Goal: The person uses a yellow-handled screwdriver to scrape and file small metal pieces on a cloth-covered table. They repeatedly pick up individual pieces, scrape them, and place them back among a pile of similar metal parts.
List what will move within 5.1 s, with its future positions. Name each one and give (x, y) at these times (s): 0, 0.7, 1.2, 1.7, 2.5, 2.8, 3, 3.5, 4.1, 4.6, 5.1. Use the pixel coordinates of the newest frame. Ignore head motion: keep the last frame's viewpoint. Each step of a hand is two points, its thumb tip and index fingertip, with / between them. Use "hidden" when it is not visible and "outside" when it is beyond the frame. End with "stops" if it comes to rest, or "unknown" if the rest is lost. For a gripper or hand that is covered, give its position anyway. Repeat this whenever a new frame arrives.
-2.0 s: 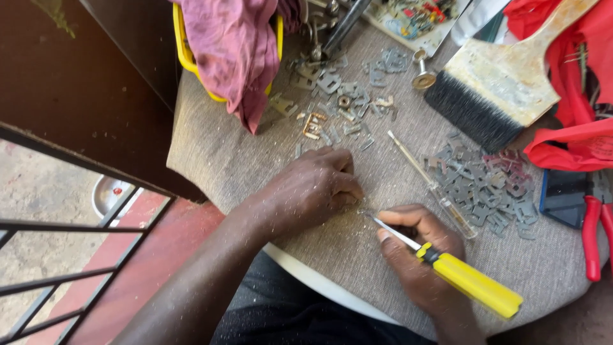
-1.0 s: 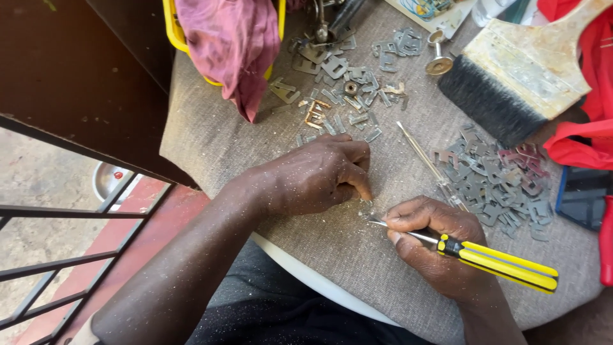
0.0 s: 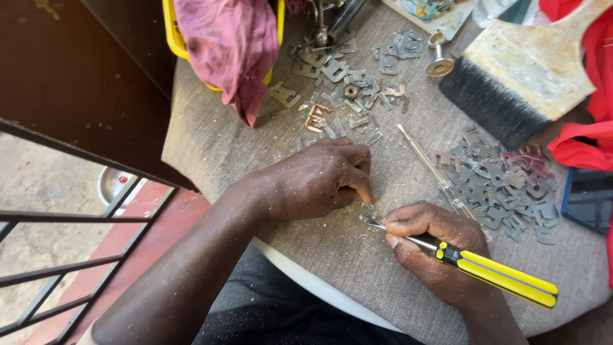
yellow-handled screwdriver: (461, 260) (475, 271) (469, 281) (467, 278) (466, 282) (465, 279) (465, 274) (598, 316) (477, 289) (490, 270) (492, 270)
small flat grey metal piece: (369, 213) (377, 198) (387, 199) (384, 198) (385, 197) (386, 196) (384, 197) (379, 195) (389, 213) (382, 212) (383, 214)
left hand: (355, 201)/(370, 207) (369, 202)/(359, 198) (373, 201)/(363, 208) (373, 205)/(364, 208) (377, 203)/(365, 209) (376, 203)/(366, 210) (379, 205)/(366, 209) (369, 200)/(365, 190) (377, 212)/(361, 220) (380, 211)/(357, 215) (384, 212)/(357, 216)
right hand: (390, 241)/(390, 233) (406, 233)/(404, 223) (412, 235)/(413, 230) (411, 230)/(412, 227) (409, 233)/(413, 232) (409, 230)/(411, 227) (409, 229)/(411, 224) (514, 224)/(501, 204) (413, 245)/(413, 241) (417, 240)/(417, 233) (420, 239)/(420, 237)

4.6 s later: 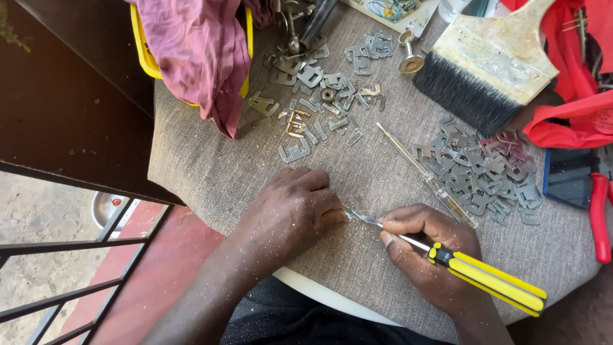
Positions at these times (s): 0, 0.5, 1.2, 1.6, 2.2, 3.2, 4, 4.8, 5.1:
yellow-handled screwdriver: (453, 262) (454, 261) (460, 253) (457, 251) (461, 255) (454, 260) (448, 257) (439, 260) (436, 260)
right hand: (384, 239)/(383, 232) (385, 237)/(386, 236) (389, 235)/(388, 232) (385, 235)/(385, 231) (387, 237)/(390, 233) (379, 241)/(383, 234) (379, 234)/(379, 230) (369, 240)/(372, 234) (368, 238)/(368, 231)

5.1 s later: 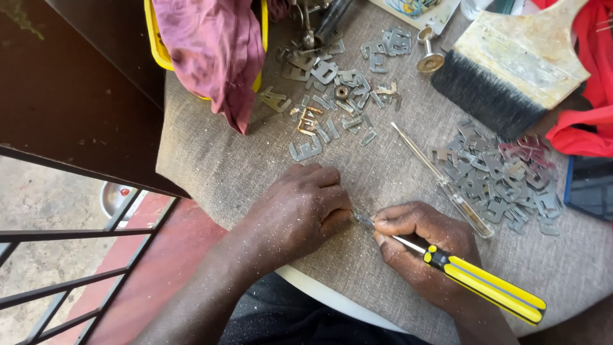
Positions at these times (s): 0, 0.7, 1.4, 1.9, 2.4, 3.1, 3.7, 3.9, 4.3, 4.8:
yellow-handled screwdriver: (449, 265) (446, 263) (470, 272) (439, 292) (434, 303) (434, 303) (442, 292) (438, 291) stops
left hand: (352, 211)/(335, 217) (350, 214)/(335, 218) (348, 211)/(340, 218) (348, 224)/(351, 219) (346, 224)/(328, 232) (347, 227)/(329, 233) (343, 229)/(334, 227) (345, 226)/(334, 229) (347, 230)/(335, 230) (342, 229)/(330, 230)
right hand: (379, 238)/(378, 231) (376, 235)/(376, 228) (394, 236)/(397, 232) (372, 250)/(375, 246) (375, 253)/(380, 251) (372, 252)/(379, 252) (379, 241)/(382, 239) (374, 244)/(378, 242) (373, 240)/(375, 239) (376, 244)/(376, 239)

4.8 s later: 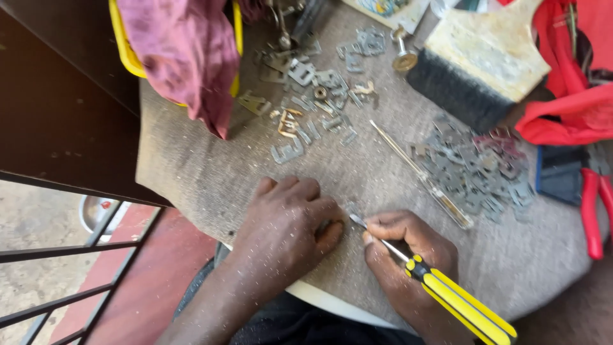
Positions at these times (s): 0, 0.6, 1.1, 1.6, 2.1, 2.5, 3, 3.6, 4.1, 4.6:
yellow-handled screwdriver: (429, 277) (422, 276) (468, 263) (450, 267) (447, 267) (459, 260) (452, 265) (453, 266) (445, 263) (438, 255)
small flat grey metal piece: (351, 210) (350, 209) (341, 225) (349, 224) stops
left hand: (336, 225)/(324, 227) (335, 223)/(328, 222) (336, 219)/(343, 217) (339, 220)/(332, 223) (339, 221)/(330, 226) stops
right hand: (369, 238)/(369, 233) (363, 234)/(365, 228) (395, 231)/(397, 227) (377, 245)/(379, 239) (374, 245)/(375, 240) (382, 242)/(384, 238) (378, 244)/(382, 241) (379, 246)/(383, 242) (372, 243)/(374, 239) (365, 236)/(370, 232)

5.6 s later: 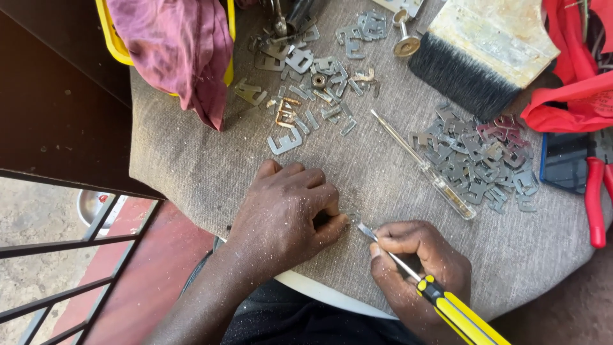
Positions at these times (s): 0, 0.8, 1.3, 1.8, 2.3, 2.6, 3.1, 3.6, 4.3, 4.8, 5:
yellow-handled screwdriver: (441, 301) (441, 290) (488, 296) (507, 294) (509, 289) (502, 284) (471, 277) (449, 278) (454, 279) (449, 276) (448, 278)
small flat grey metal piece: (351, 218) (354, 221) (354, 206) (354, 215) (354, 224) (358, 210) (360, 200) (358, 210) stops
left hand: (342, 214)/(322, 219) (346, 218)/(325, 221) (355, 213)/(325, 220) (348, 210)/(368, 210) (344, 218)/(360, 217) (352, 203)/(340, 209) (353, 210)/(329, 214) (356, 220)/(341, 224) (354, 218)/(337, 228) stops
right hand: (374, 248)/(378, 249) (375, 242)/(379, 239) (416, 232)/(428, 229) (431, 228)/(448, 227) (432, 228)/(448, 226) (427, 226)/(439, 220) (399, 232)/(405, 232) (382, 236)/(390, 234) (382, 237)/(388, 236) stops

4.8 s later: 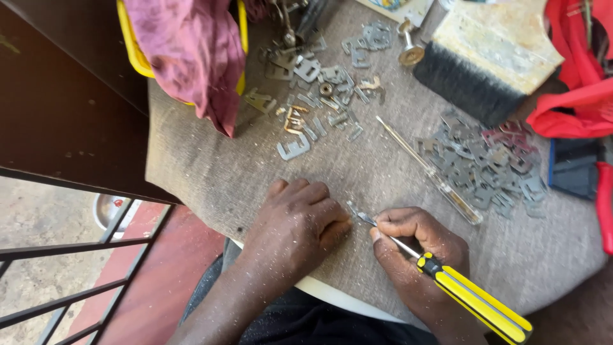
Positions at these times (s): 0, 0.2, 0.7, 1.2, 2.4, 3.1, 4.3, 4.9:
yellow-handled screwdriver: (440, 273) (438, 274) (436, 277) (430, 264) (435, 263) (438, 268) (438, 273) (427, 257)
left hand: (348, 219)/(333, 228) (350, 219)/(332, 226) (348, 216)/(332, 226) (350, 218)/(335, 228) (352, 219)/(335, 226) (348, 217)/(328, 225) (336, 216)/(323, 228) (341, 217)/(329, 226)
right hand: (374, 233)/(380, 232) (374, 234)/(378, 231) (373, 235)/(377, 233) (369, 226)/(373, 222) (369, 228)/(374, 225) (372, 229)/(378, 228) (371, 235)/(375, 233) (366, 222)/(367, 217)

